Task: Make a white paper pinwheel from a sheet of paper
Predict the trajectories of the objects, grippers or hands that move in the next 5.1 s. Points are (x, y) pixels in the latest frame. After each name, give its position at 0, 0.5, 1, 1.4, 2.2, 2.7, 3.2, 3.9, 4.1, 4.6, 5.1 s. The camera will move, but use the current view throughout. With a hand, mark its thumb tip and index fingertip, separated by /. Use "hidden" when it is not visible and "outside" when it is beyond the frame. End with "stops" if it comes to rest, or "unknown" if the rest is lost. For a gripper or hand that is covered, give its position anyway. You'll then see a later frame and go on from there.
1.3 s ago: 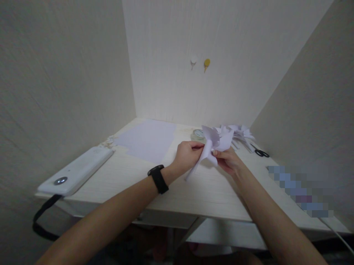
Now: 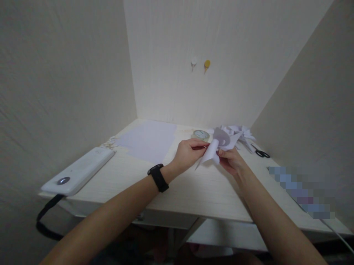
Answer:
white paper pinwheel head: (220, 145) (224, 146) (227, 144) (217, 143) (233, 145) (235, 153) (233, 151) (216, 145) (214, 145) (212, 147) (211, 146)
rolled white paper stick: (192, 166) (194, 164) (196, 163) (191, 161) (194, 159) (220, 152) (208, 160) (195, 169) (194, 169) (194, 171) (192, 173)
left hand: (210, 149)/(211, 146) (213, 149)/(218, 146) (213, 145)/(214, 141) (205, 138)/(206, 136) (212, 146)/(213, 142) (222, 156)/(225, 149) (219, 156)/(225, 149) (209, 149)/(213, 146) (207, 149)/(210, 146) (206, 149)/(207, 149) (204, 150)/(206, 149)
right hand: (216, 152)/(214, 139) (217, 153)/(217, 146) (225, 150)/(221, 144) (215, 147)/(214, 138) (227, 152)/(225, 149) (228, 156)/(225, 153) (225, 157)/(224, 152) (216, 151)/(214, 141) (213, 152)/(212, 142) (210, 153)/(212, 143) (208, 153)/(208, 143)

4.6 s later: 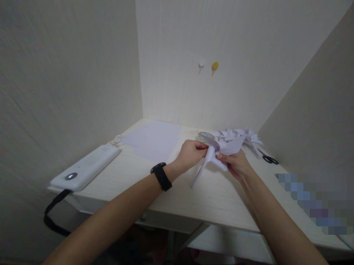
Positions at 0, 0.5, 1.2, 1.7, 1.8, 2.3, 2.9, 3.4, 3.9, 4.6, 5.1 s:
white paper pinwheel head: (218, 149) (216, 149) (218, 151) (219, 146) (220, 146) (224, 140) (221, 132) (215, 131) (214, 127) (204, 122) (233, 125)
rolled white paper stick: (198, 174) (196, 176) (195, 175) (200, 171) (200, 171) (208, 151) (204, 144) (203, 154) (201, 148) (205, 142) (238, 143)
left hand: (212, 151)/(213, 151) (209, 152)/(211, 152) (210, 153)/(214, 153) (208, 149)/(214, 151) (206, 149)/(213, 151) (213, 155)/(211, 158) (206, 145)/(203, 151) (207, 153)/(207, 153) (208, 151)/(204, 153) (209, 148)/(205, 146) (209, 154)/(206, 148)
right hand: (216, 156)/(218, 145) (214, 156)/(214, 145) (213, 157)/(216, 144) (218, 152)/(218, 145) (218, 151)/(218, 145) (228, 139)/(227, 139) (224, 143)/(220, 146) (217, 146)/(209, 144) (201, 150)/(197, 140) (204, 153)/(202, 153) (239, 147)/(237, 150)

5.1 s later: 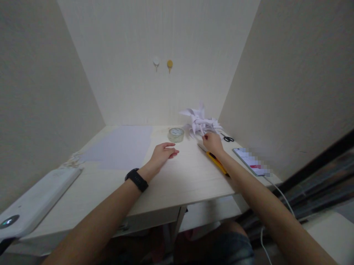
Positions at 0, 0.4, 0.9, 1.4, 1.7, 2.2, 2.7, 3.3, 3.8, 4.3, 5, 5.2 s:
white paper pinwheel head: (196, 119) (205, 126) (205, 126) (205, 126) hidden hidden hidden hidden hidden hidden hidden hidden
rolled white paper stick: (202, 134) (211, 137) (211, 137) (212, 136) hidden hidden hidden hidden hidden hidden hidden hidden
white sheet of paper: (127, 146) (127, 146) (127, 146) (127, 146) (127, 146) (127, 146) (129, 146) (162, 135) (172, 151) (180, 156) (175, 155) (176, 152)
left hand: (179, 150)/(176, 145) (178, 154)/(179, 149) (178, 154)/(179, 150) (180, 155)/(180, 151) (180, 159)/(181, 158) (153, 166)/(147, 159) (132, 176)/(138, 167) (146, 138)/(150, 144) (159, 142)/(160, 146) (157, 150)/(155, 151) (151, 145)/(150, 145) (154, 146)/(152, 145)
right hand: (204, 137)/(203, 139) (214, 139)/(214, 140) (211, 139)/(214, 140) (213, 135)/(217, 133) (199, 132)/(198, 133) (182, 150)/(179, 152) (181, 151)/(179, 153) (181, 137)/(176, 143) (178, 148)/(176, 147) (182, 146)/(179, 151) (182, 151)/(178, 149) (182, 153)/(178, 149)

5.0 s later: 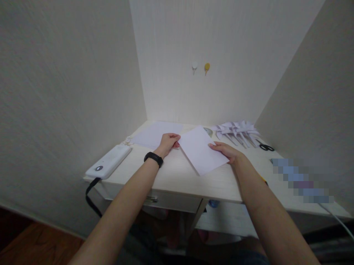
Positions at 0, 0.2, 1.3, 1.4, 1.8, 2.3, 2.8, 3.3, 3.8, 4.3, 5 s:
white sheet of paper: (201, 150) (202, 148) (195, 153) (196, 156) (202, 161) (203, 157) (204, 153) (204, 153) (205, 156) (206, 161) (205, 171)
left hand: (181, 137)/(180, 137) (183, 139)/(182, 137) (183, 135)/(180, 139) (185, 137)/(182, 139) (197, 142)/(193, 144) (197, 145)/(197, 140) (199, 144)/(200, 137) (199, 144)/(199, 137) (200, 144)/(201, 140) (202, 141)/(202, 146) (206, 147)/(202, 151)
right hand: (208, 147)/(205, 146) (209, 149)/(205, 146) (201, 151)/(197, 142) (204, 147)/(197, 138) (196, 151)/(195, 143) (198, 146)/(202, 137) (204, 139)/(211, 132) (204, 139)/(210, 132) (213, 132)/(213, 134) (210, 136)/(214, 139) (202, 139)/(204, 142)

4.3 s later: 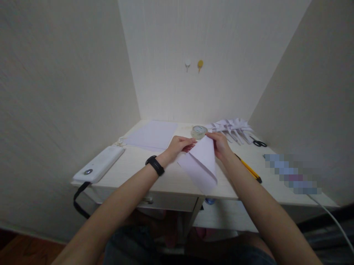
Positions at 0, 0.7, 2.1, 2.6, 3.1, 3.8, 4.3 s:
white sheet of paper: (201, 160) (200, 170) (181, 143) (183, 142) (183, 144) stops
left hand: (197, 139)/(197, 144) (201, 145)/(198, 150) (181, 126)/(183, 122) (183, 127)/(184, 121) (183, 126)/(185, 122) (184, 129)/(189, 124) (184, 130)/(189, 124)
right hand: (205, 134)/(209, 137) (197, 137)/(199, 140) (184, 127)/(185, 130) (185, 125)/(188, 129) (186, 126)/(191, 130) (194, 119)/(196, 122) (195, 119)/(197, 120)

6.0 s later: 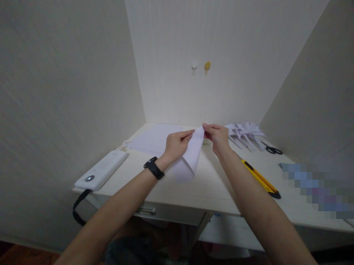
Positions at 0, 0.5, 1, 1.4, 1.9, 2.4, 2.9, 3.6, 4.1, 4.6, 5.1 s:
white sheet of paper: (189, 155) (191, 160) (192, 162) (194, 163) (192, 162) (194, 165) (191, 160) (189, 155) (188, 154) (190, 153) (188, 156)
left hand: (191, 135)/(196, 131) (192, 137)/(196, 133) (193, 140)/(196, 136) (194, 143)/(197, 138) (191, 141)/(193, 138) (194, 144)/(196, 140) (190, 141)/(192, 137) (187, 138)/(188, 135) (185, 136)/(185, 132) (185, 133)/(185, 133) (185, 130)/(181, 140)
right hand: (202, 124)/(204, 129) (202, 126)/(203, 131) (207, 127)/(207, 131) (201, 132)/(203, 134) (196, 138)/(199, 139) (198, 135)/(202, 138) (196, 134)/(199, 138) (192, 137)/(196, 140) (191, 138)/(195, 141) unknown

